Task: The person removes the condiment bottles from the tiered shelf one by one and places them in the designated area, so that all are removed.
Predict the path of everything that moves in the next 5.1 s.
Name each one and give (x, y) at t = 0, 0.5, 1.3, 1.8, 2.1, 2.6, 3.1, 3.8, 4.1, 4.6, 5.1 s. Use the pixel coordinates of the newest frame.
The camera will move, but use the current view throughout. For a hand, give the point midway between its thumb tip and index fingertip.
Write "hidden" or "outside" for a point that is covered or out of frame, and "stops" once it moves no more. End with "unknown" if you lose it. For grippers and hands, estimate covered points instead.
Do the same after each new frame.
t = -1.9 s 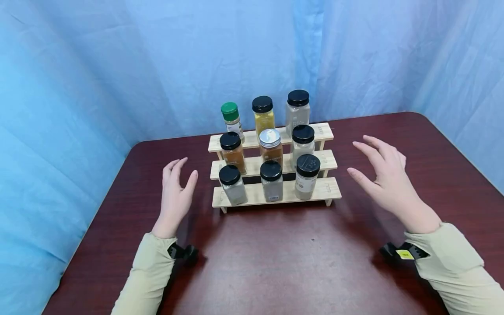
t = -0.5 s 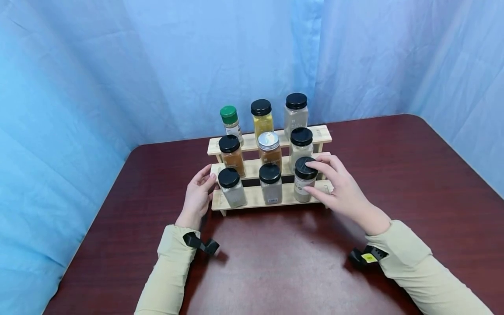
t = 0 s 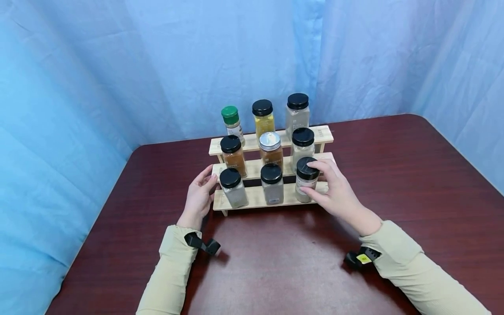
round black-lidded spice bottle with white label: (306, 180) (306, 181) (336, 176) (367, 164) (370, 155) (360, 145) (351, 143) (345, 142) stops
right hand: (308, 176) (307, 176) (342, 172) (375, 157) (377, 150) (364, 139) (355, 136) (349, 134) (349, 136) (358, 129) (366, 131)

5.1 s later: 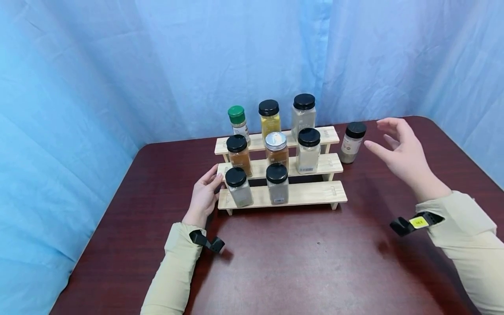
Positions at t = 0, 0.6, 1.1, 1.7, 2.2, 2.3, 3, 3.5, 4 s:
right hand: (372, 132) (347, 154) (319, 169) (293, 179) (284, 186) stops

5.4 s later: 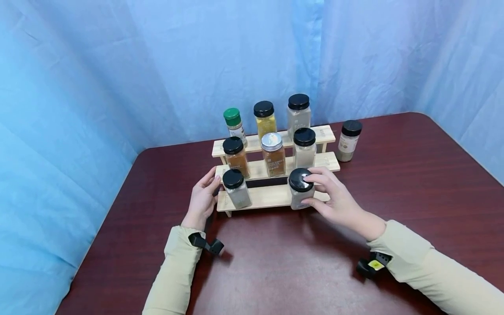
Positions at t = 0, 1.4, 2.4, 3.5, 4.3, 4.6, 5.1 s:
square black-lidded jar of gray spice: (302, 189) (359, 178) (381, 163) (381, 148) (375, 144) stops
right hand: (308, 190) (366, 177) (388, 161) (388, 145) (383, 140) (382, 138) (380, 137)

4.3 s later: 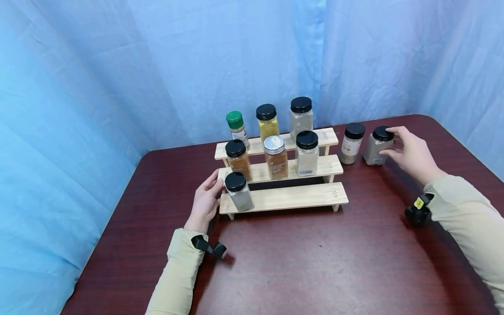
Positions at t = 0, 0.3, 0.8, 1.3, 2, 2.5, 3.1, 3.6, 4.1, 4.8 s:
right hand: (387, 143) (386, 140) (384, 140) (386, 139) (395, 133) (374, 145) (340, 163) (299, 178) (262, 190) (244, 193)

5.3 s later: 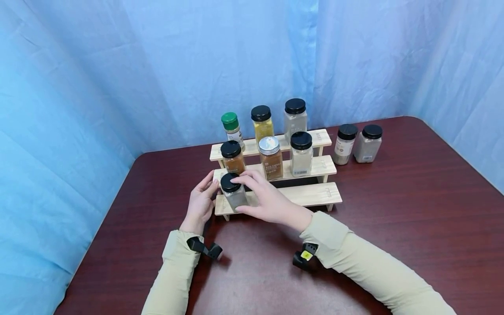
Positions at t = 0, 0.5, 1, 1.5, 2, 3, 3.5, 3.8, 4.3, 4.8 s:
square black-lidded jar of pale beige spice: (234, 192) (234, 193) (234, 192) (234, 194) (238, 193) (269, 200) (294, 200) (312, 197) (342, 191) (370, 181)
right hand: (238, 194) (237, 192) (236, 191) (236, 195) (240, 193) (271, 203) (296, 201) (317, 198) (350, 189) (376, 177)

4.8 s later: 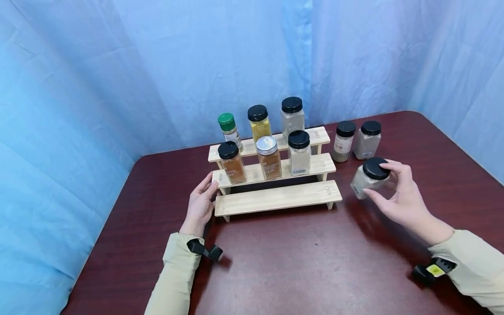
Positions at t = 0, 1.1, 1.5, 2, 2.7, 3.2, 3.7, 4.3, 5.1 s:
square black-lidded jar of pale beige spice: (370, 179) (401, 152) (401, 148) (400, 146) (398, 141) (396, 138) stops
right hand: (375, 174) (406, 148) (406, 143) (405, 140) (403, 136) (400, 133) (399, 132) (399, 130) (397, 123)

